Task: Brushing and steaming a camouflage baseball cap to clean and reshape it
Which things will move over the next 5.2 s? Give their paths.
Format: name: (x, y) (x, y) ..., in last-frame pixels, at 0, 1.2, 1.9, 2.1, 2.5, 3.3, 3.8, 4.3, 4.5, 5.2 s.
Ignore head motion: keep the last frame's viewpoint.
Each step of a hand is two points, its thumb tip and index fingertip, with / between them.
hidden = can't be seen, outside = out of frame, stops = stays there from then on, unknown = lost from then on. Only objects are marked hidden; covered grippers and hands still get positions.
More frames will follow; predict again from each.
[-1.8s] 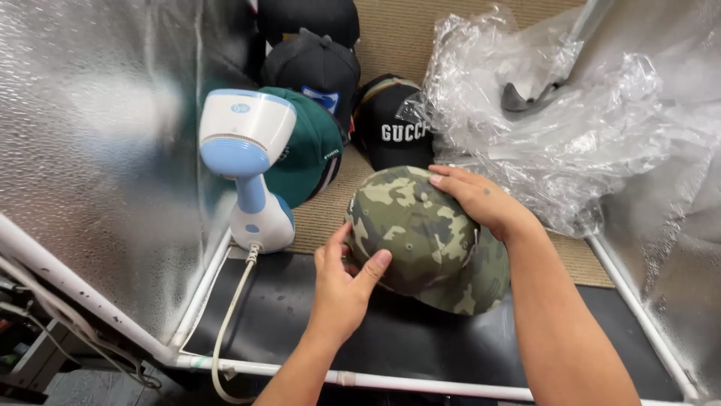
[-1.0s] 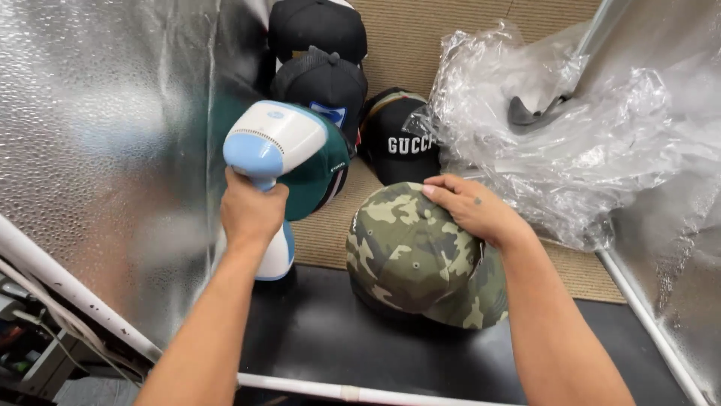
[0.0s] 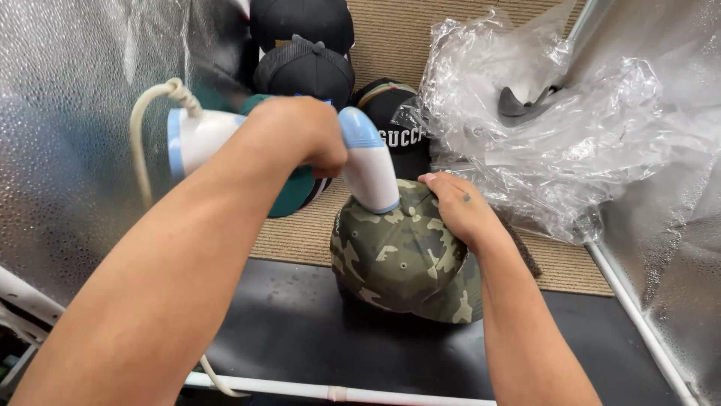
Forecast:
white and blue handheld steamer: (287, 147) (293, 135) (284, 140) (285, 142) (266, 173) (253, 208) (277, 162) (250, 192) (249, 276) (321, 363)
left hand: (316, 167)/(318, 152) (326, 163)/(314, 152) (312, 168)/(295, 169) (312, 168)/(308, 155) (305, 180)/(298, 171) (308, 209)/(310, 197) (309, 170)/(306, 168) (301, 195)/(283, 178) (304, 259)/(268, 239) (331, 319)/(336, 350)
right hand: (433, 175)/(419, 179) (436, 174)/(418, 185) (436, 174)/(417, 186) (431, 173)/(414, 187) (414, 184)/(418, 191) (417, 185)/(405, 187) (413, 175)/(401, 183) (417, 177)/(412, 181) (408, 179)/(406, 180) (413, 181)/(409, 198)

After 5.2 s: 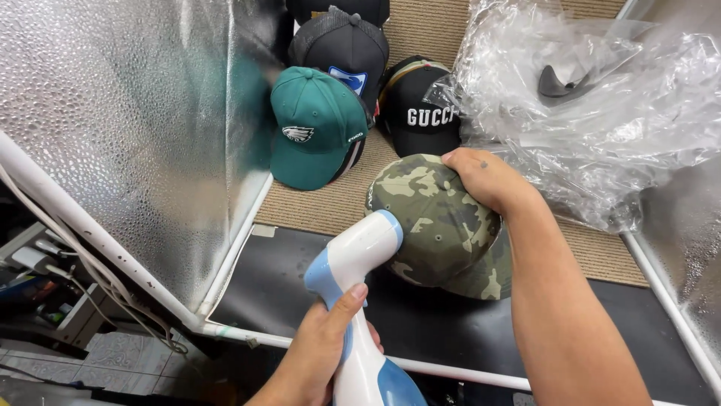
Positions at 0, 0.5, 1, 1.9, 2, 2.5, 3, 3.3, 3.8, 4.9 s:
white and blue handheld steamer: (355, 321) (366, 331) (358, 329) (342, 309) (339, 296) (342, 301) (336, 302) (334, 290) (330, 302) (313, 275)
left hand: (363, 284)/(365, 314) (376, 302)/(379, 324) (361, 286)/(373, 339) (347, 269)/(349, 299) (340, 246)/(340, 271) (340, 254)/(350, 299) (342, 258)/(341, 283) (340, 240)/(336, 263) (335, 259)/(340, 306) (342, 258)/(320, 226)
right hand: (449, 154)/(442, 173) (446, 155)/(440, 176) (450, 156)/(438, 167) (448, 159)/(436, 167) (448, 160)/(437, 167) (447, 158)/(437, 165) (443, 158)/(431, 167) (442, 159)/(429, 169) (429, 157)/(417, 165) (431, 161)/(411, 165)

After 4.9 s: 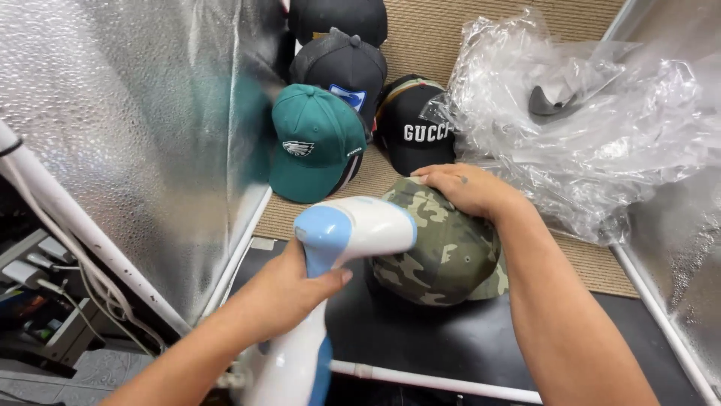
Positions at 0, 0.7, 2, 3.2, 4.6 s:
white and blue handheld steamer: (315, 288) (334, 184) (340, 203) (332, 263) (326, 200)
left hand: (345, 271)/(322, 239) (378, 190)/(369, 183) (359, 176)/(352, 181) (377, 251)/(353, 221) (375, 209)/(360, 206)
right hand: (430, 176)/(410, 180) (421, 168)/(414, 174) (512, 255)/(528, 233) (490, 181)/(476, 168) (454, 182)/(437, 175)

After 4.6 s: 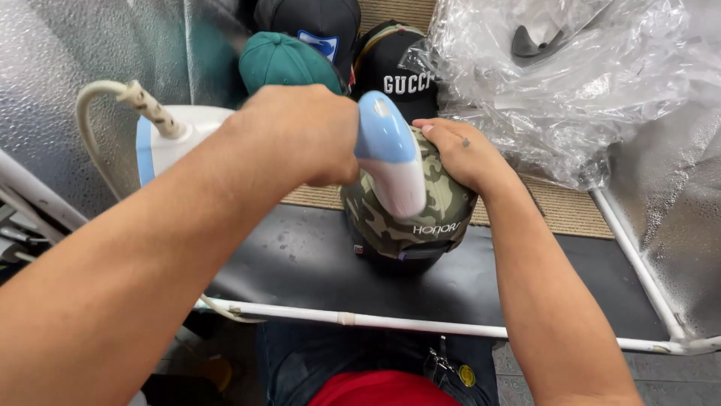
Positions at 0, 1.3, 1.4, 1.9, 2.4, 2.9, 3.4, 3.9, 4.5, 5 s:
white and blue handheld steamer: (293, 147) (288, 252) (291, 271) (317, 297) (308, 282) (296, 241) (302, 262) (371, 315) (365, 312) (355, 305)
left hand: (344, 153)/(330, 151) (330, 238)/(287, 219) (326, 252)/(287, 235) (335, 247)/(331, 263) (331, 229)/(322, 257) (320, 193)/(309, 220) (323, 206)/(316, 240) (370, 285)/(392, 318) (368, 283)/(382, 311) (357, 273)/(374, 321)

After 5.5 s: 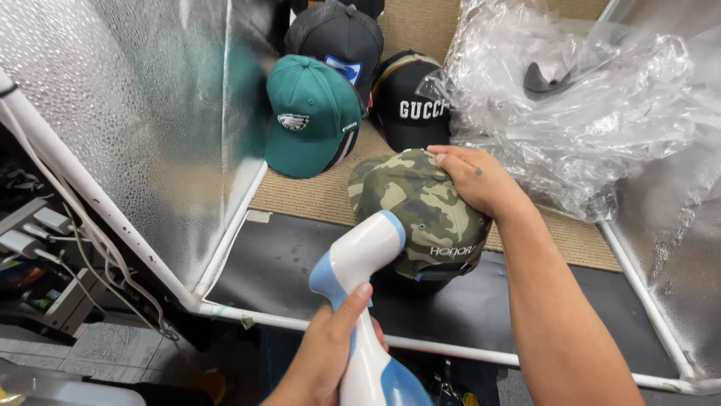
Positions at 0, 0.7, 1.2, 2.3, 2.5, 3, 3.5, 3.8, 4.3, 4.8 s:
white and blue handheld steamer: (360, 319) (320, 176) (382, 165) (324, 248) (311, 246) (352, 235) (361, 196) (281, 231) (293, 172) (299, 148)
left hand: (366, 285)/(373, 325) (375, 192)/(352, 147) (419, 182)/(413, 176) (354, 241)/(354, 241) (343, 237)/(352, 241) (422, 236)/(422, 217) (441, 245)/(427, 226) (324, 238)/(308, 211) (343, 197)/(323, 166) (337, 162)/(328, 150)
right hand: (442, 157)/(427, 154) (444, 153)/(428, 146) (454, 151)/(434, 150) (454, 153)/(430, 150) (455, 154)/(430, 150) (464, 150)/(432, 150) (454, 152)/(433, 151) (457, 149)/(430, 149) (451, 152)/(427, 148) (448, 151)/(428, 149)

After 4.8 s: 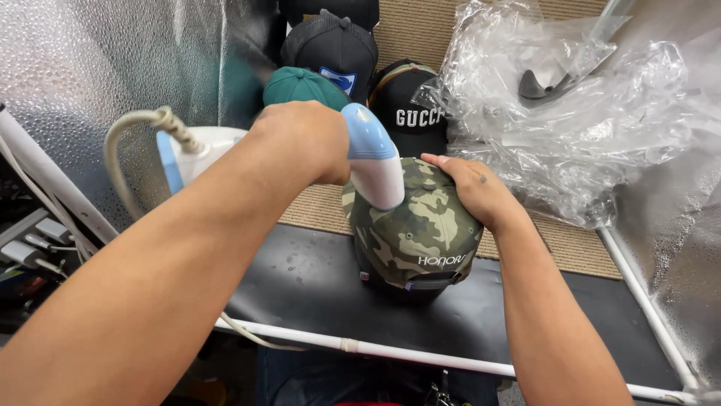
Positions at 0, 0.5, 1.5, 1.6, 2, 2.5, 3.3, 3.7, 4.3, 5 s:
white and blue handheld steamer: (291, 156) (276, 185) (316, 254) (334, 259) (360, 231) (341, 213) (350, 159) (301, 184) (302, 211) (290, 242)
camouflage baseball cap: (415, 221) (416, 219) (419, 222) (422, 220) (429, 212) (429, 201) (422, 203) stops
left hand: (328, 169)/(320, 157) (328, 193)/(308, 172) (344, 236)/(344, 207) (366, 239)/(351, 215) (389, 204)/(370, 191) (361, 193)/(345, 179) (391, 153)/(387, 155) (349, 195)/(330, 172) (348, 209)/(319, 192) (312, 230)/(322, 237)
right hand: (440, 157)/(421, 155) (442, 155)/(422, 154) (467, 167)/(448, 176) (467, 164)/(444, 176) (492, 173)/(458, 177) (476, 235)/(476, 230) (447, 136)/(433, 147) (448, 138)/(430, 142) (442, 138)/(428, 142) (449, 139)/(431, 140)

